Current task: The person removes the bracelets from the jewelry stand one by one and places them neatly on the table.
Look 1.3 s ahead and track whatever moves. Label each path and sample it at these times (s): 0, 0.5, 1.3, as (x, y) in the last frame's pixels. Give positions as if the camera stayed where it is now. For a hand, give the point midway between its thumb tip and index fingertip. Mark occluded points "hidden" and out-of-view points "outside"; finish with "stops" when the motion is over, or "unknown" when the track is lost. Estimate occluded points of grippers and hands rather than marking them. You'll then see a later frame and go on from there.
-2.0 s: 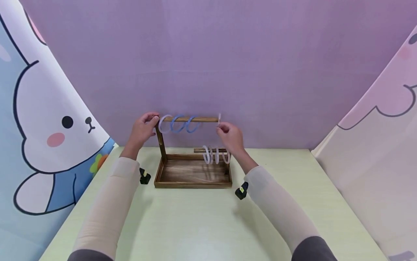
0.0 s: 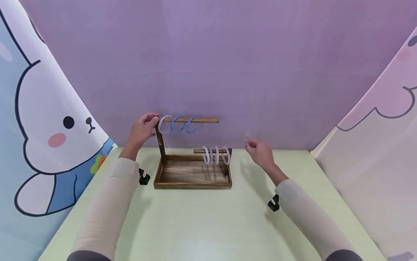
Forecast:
translucent pale pink bracelet: hidden (252, 148) (256, 159)

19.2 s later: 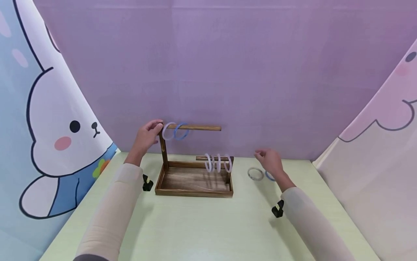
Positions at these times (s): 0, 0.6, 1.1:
right hand: (254, 153) (240, 148) (228, 145)

